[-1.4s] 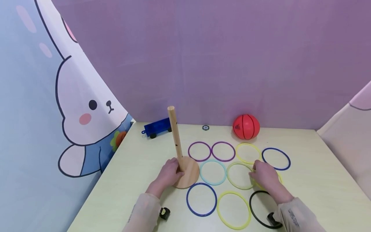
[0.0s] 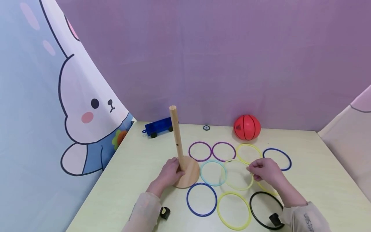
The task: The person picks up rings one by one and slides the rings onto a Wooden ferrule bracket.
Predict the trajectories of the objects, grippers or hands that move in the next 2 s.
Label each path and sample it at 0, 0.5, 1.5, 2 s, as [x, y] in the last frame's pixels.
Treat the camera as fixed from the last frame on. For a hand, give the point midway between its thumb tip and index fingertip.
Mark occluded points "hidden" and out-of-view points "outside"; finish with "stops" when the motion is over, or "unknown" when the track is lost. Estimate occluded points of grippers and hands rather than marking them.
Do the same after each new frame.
small pale yellow ring: [238, 175] [224, 163] [196, 131] [184, 119]
right hand: [247, 171] [236, 157] [212, 123] [200, 111]

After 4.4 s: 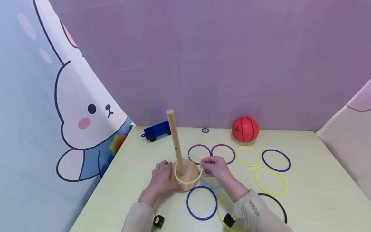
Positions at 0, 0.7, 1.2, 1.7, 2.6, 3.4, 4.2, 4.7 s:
right hand: [199, 164] [196, 168] [194, 169] [207, 157] [209, 155] [209, 157] [209, 155] [213, 153]

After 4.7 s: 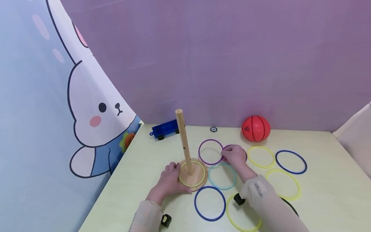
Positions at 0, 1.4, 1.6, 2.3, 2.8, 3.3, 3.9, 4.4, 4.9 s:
purple ring: [211, 152] [215, 166] [211, 163] [195, 142] [188, 124] [189, 138] [194, 166] [193, 173] [195, 173]
right hand: [222, 153] [229, 163] [226, 160] [213, 139] [207, 122] [203, 136] [205, 165] [204, 172] [208, 172]

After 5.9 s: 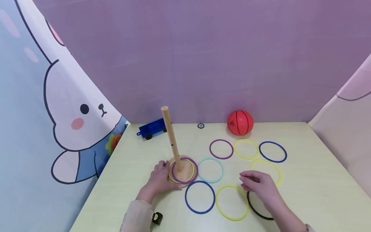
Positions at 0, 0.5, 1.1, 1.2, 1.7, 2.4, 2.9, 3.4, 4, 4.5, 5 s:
black ring: [264, 202] [264, 202] [264, 202] [264, 202] [265, 203] [266, 204] [254, 191] [239, 184] [221, 175] [209, 169] [198, 163]
right hand: [240, 176] [264, 191] [281, 200] [280, 202] [279, 206] [279, 200] [268, 188] [252, 179] [234, 170] [223, 164] [213, 157]

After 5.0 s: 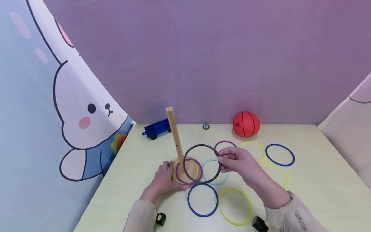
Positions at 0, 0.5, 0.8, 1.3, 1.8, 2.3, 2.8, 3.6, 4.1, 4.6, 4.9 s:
black ring: [202, 164] [195, 154] [191, 146] [181, 132] [180, 120] [186, 140] [190, 158] [187, 170] stops
right hand: [217, 158] [212, 148] [209, 139] [199, 126] [197, 116] [200, 136] [202, 155] [199, 167] [210, 169] [227, 177] [237, 183]

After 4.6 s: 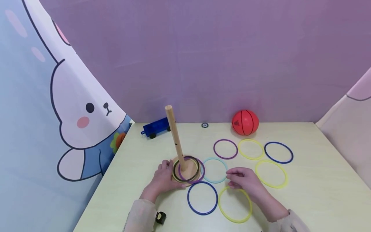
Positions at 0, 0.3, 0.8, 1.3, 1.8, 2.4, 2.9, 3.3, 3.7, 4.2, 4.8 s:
large bright yellow ring: [235, 204] [235, 204] [235, 204] [236, 204] [239, 206] [241, 200] [235, 189] [228, 182] [220, 175] [212, 169] [204, 160]
right hand: [226, 175] [236, 181] [247, 195] [248, 201] [251, 202] [253, 196] [248, 186] [241, 179] [235, 172] [227, 164] [221, 155]

